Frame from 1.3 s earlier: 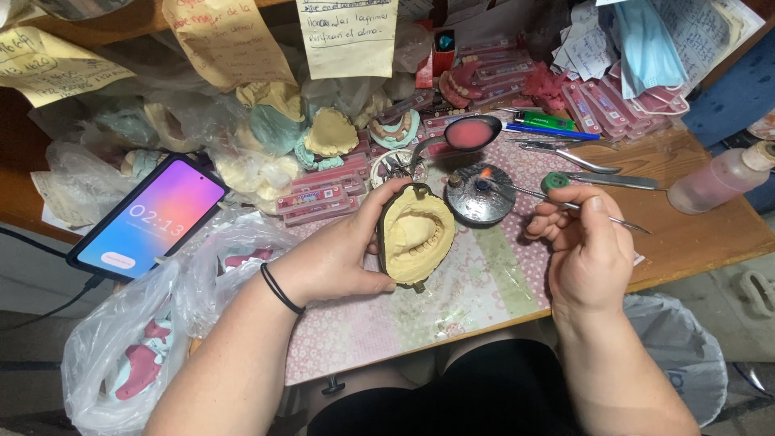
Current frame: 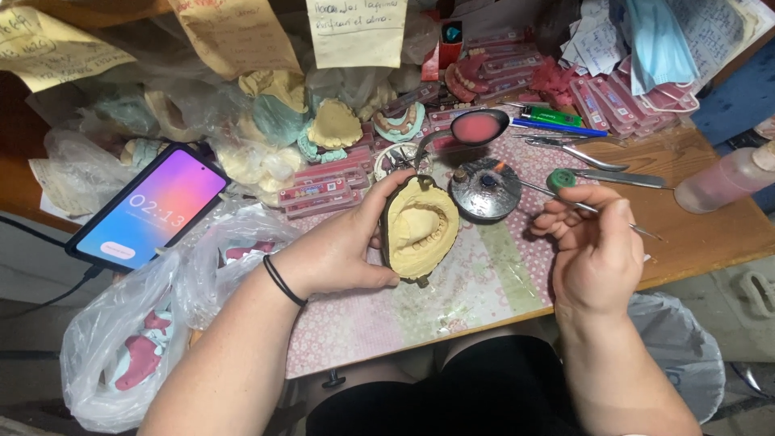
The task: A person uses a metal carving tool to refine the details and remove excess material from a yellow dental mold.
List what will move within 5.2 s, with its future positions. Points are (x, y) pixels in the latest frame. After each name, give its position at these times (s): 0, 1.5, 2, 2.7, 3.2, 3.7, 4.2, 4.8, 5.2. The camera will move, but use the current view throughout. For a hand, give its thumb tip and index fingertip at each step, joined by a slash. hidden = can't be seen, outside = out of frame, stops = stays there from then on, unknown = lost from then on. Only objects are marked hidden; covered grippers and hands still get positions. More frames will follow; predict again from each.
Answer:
metal carving tool: (581, 207) (481, 280) (473, 260) (475, 267) (485, 242) (493, 275) (499, 262) (504, 257) (490, 287)
right hand: (620, 201)/(570, 195) (480, 282)/(474, 281) (461, 250)/(456, 264) (470, 267)/(448, 260) (478, 234)/(459, 236) (496, 276)/(471, 265) (507, 262)/(486, 255) (499, 250)/(483, 249) (496, 294)/(473, 277)

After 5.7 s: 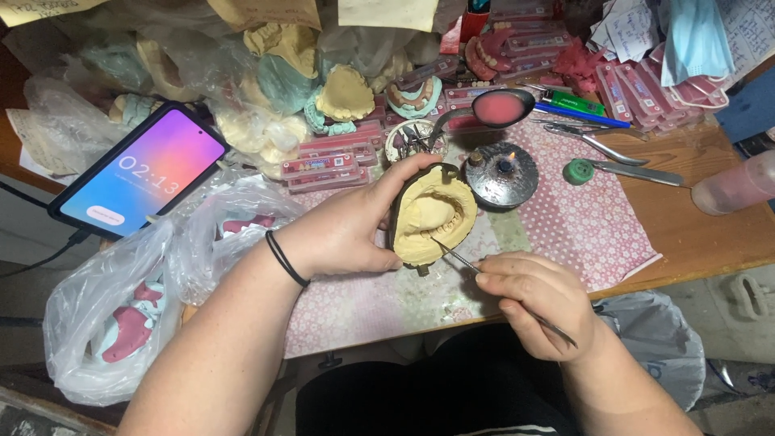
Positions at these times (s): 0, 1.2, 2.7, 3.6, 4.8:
metal carving tool: (503, 291) (556, 270) (601, 192) stops
right hand: (510, 305)/(483, 283) (583, 277)/(555, 270) (622, 183)/(591, 180) stops

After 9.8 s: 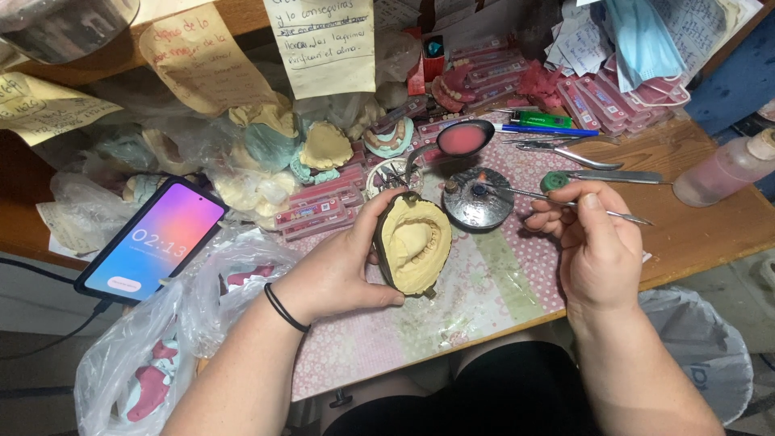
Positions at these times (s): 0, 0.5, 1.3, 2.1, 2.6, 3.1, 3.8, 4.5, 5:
metal carving tool: (566, 203) (566, 203) (564, 203) (566, 203) (566, 204) (565, 204) (565, 204) (570, 207) (501, 281)
right hand: (585, 195)/(558, 195) (585, 194)/(557, 195) (584, 194)/(556, 194) (584, 194)/(558, 194) (585, 195)/(558, 195) (584, 195)/(558, 195) (584, 194)/(556, 195) (598, 197)/(563, 196) (516, 283)/(494, 276)

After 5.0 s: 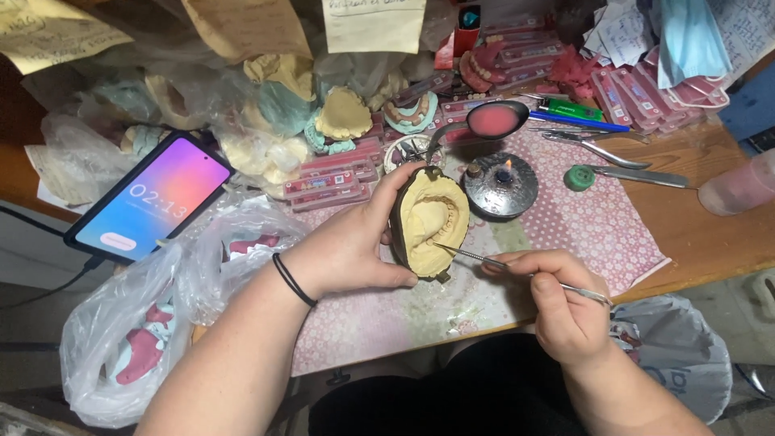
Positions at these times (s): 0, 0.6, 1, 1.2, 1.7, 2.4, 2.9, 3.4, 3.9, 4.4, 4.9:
metal carving tool: (521, 271) (516, 270) (509, 264) (499, 251) (485, 245) (492, 242) (500, 232) (505, 251) (514, 258) (544, 256) (538, 256)
left hand: (412, 283)/(419, 163) (413, 284)/(421, 161) (414, 283)/(418, 161) (413, 284)/(417, 160) (413, 285)/(417, 162) (411, 282)/(419, 160) (412, 283)/(416, 160) (413, 285)/(419, 161) (411, 287)/(421, 164) (409, 289)/(425, 169) (407, 287)/(433, 173)
right hand: (538, 275)/(513, 266) (531, 272)/(509, 269) (510, 259)/(494, 262) (494, 242)/(482, 258) (475, 231)/(464, 250) (485, 235)/(460, 240) (486, 223)/(469, 234) (492, 238)/(472, 241) (511, 257)/(475, 255) (544, 247)/(511, 256) (535, 249)/(512, 259)

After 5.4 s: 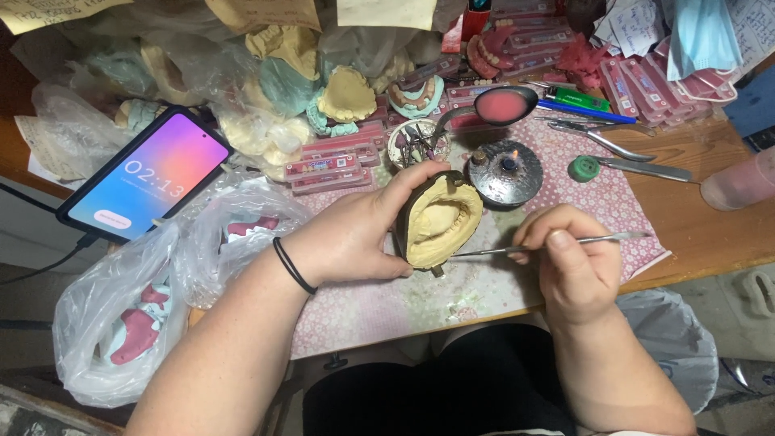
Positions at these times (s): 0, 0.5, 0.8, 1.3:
yellow dental mold in metal flask: (441, 220) (441, 222) (441, 226) (441, 204)
metal carving tool: (547, 245) (635, 236) (679, 203) (592, 131)
left hand: (410, 271)/(445, 163) (410, 272)/(445, 162) (411, 280)/(443, 166) (432, 270)/(419, 139)
right hand: (552, 234)/(529, 245) (646, 226)/(593, 224) (685, 303)/(650, 204) (643, 144)/(622, 133)

